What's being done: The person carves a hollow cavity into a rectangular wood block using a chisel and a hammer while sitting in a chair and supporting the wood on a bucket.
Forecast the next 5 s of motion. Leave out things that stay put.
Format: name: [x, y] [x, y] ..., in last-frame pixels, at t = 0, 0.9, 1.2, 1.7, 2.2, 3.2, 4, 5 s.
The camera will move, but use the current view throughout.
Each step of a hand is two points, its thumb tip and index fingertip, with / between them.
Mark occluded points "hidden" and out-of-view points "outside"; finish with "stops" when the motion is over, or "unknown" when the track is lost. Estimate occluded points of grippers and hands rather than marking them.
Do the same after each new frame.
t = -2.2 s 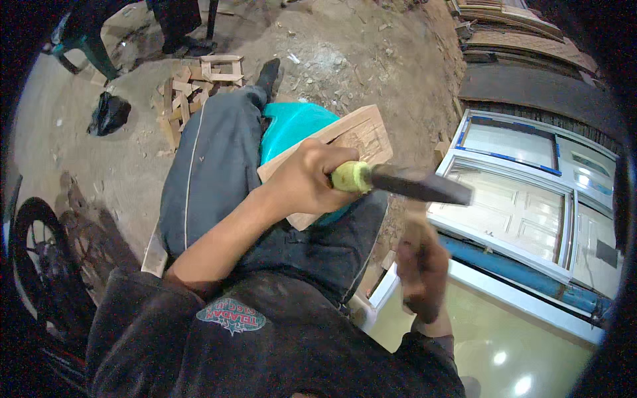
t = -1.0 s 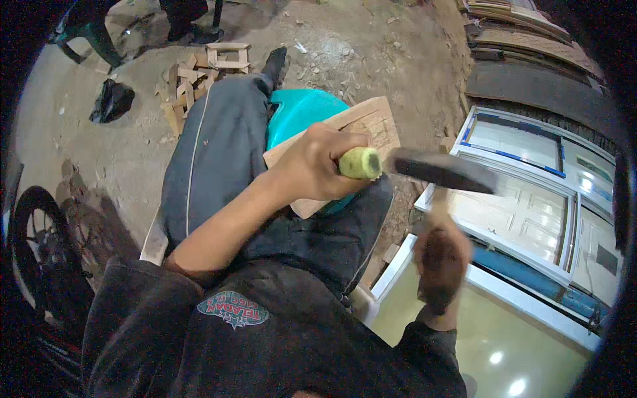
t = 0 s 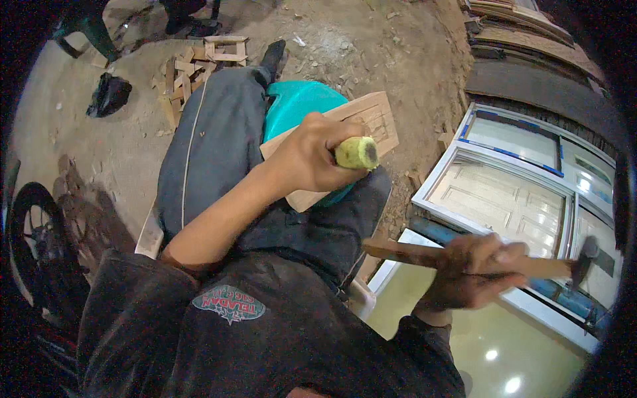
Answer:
chisel with yellow-green handle: [351, 153] [348, 156] [352, 158] [356, 164] [354, 167] [304, 108] [326, 145] [368, 163]
hammer with wooden handle: [518, 266] [417, 196] [496, 257] [436, 202] [444, 205] [378, 201] [372, 199] [505, 244]
left hand: [362, 169]/[361, 151] [361, 173]/[356, 156] [360, 175]/[357, 157] [361, 178]/[352, 164] [359, 182]/[350, 167] [324, 111]/[314, 103] [342, 158]/[338, 146] [371, 174]/[361, 160]
right hand: [495, 273]/[478, 251] [427, 223]/[417, 207] [491, 254]/[479, 223] [432, 232]/[429, 217] [429, 227]/[417, 222] [372, 219]/[365, 227] [369, 218]/[362, 225] [488, 239]/[486, 224]

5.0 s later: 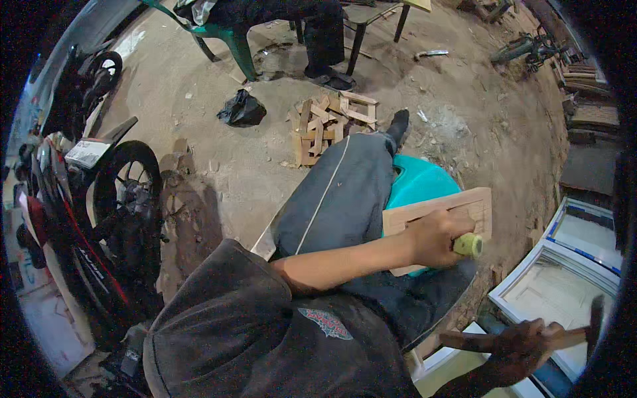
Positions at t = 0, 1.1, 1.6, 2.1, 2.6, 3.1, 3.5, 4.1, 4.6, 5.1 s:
chisel with yellow-green handle: [465, 245] [464, 240] [453, 238] [456, 218] [465, 225] [462, 211] [464, 225] [461, 207] stops
hammer with wooden handle: [552, 340] [554, 351] [452, 270] [441, 269] [442, 267] [443, 261] [439, 265] [448, 260] [438, 261] [441, 260]
left hand: [464, 255]/[460, 241] [465, 253]/[461, 238] [463, 250]/[457, 238] [464, 230]/[460, 222] [470, 239]/[471, 226] [474, 224]/[463, 218] [471, 237]/[468, 227] [472, 221]/[467, 213] stops
right hand: [539, 333]/[542, 320] [524, 339]/[524, 325] [445, 278]/[442, 281] [434, 279]/[436, 278] [436, 276]/[441, 275] [434, 275]/[441, 274] [431, 277]/[438, 275] [442, 272]/[445, 268] [431, 273]/[437, 269] [433, 270]/[437, 270]

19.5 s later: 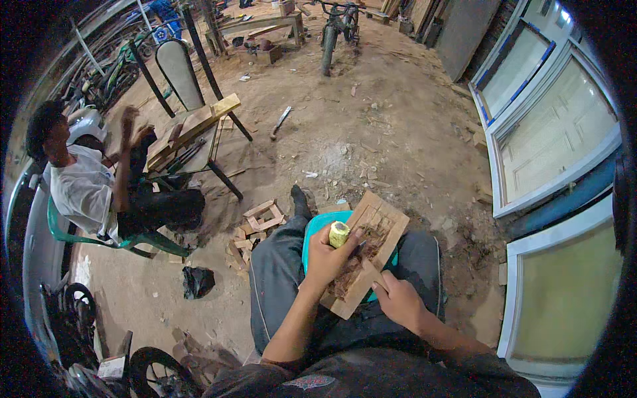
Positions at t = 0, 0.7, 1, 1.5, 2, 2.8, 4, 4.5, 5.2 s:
chisel with yellow-green handle: [337, 236] [337, 236] [337, 236] [336, 235] [324, 236] [322, 240] [325, 238] stops

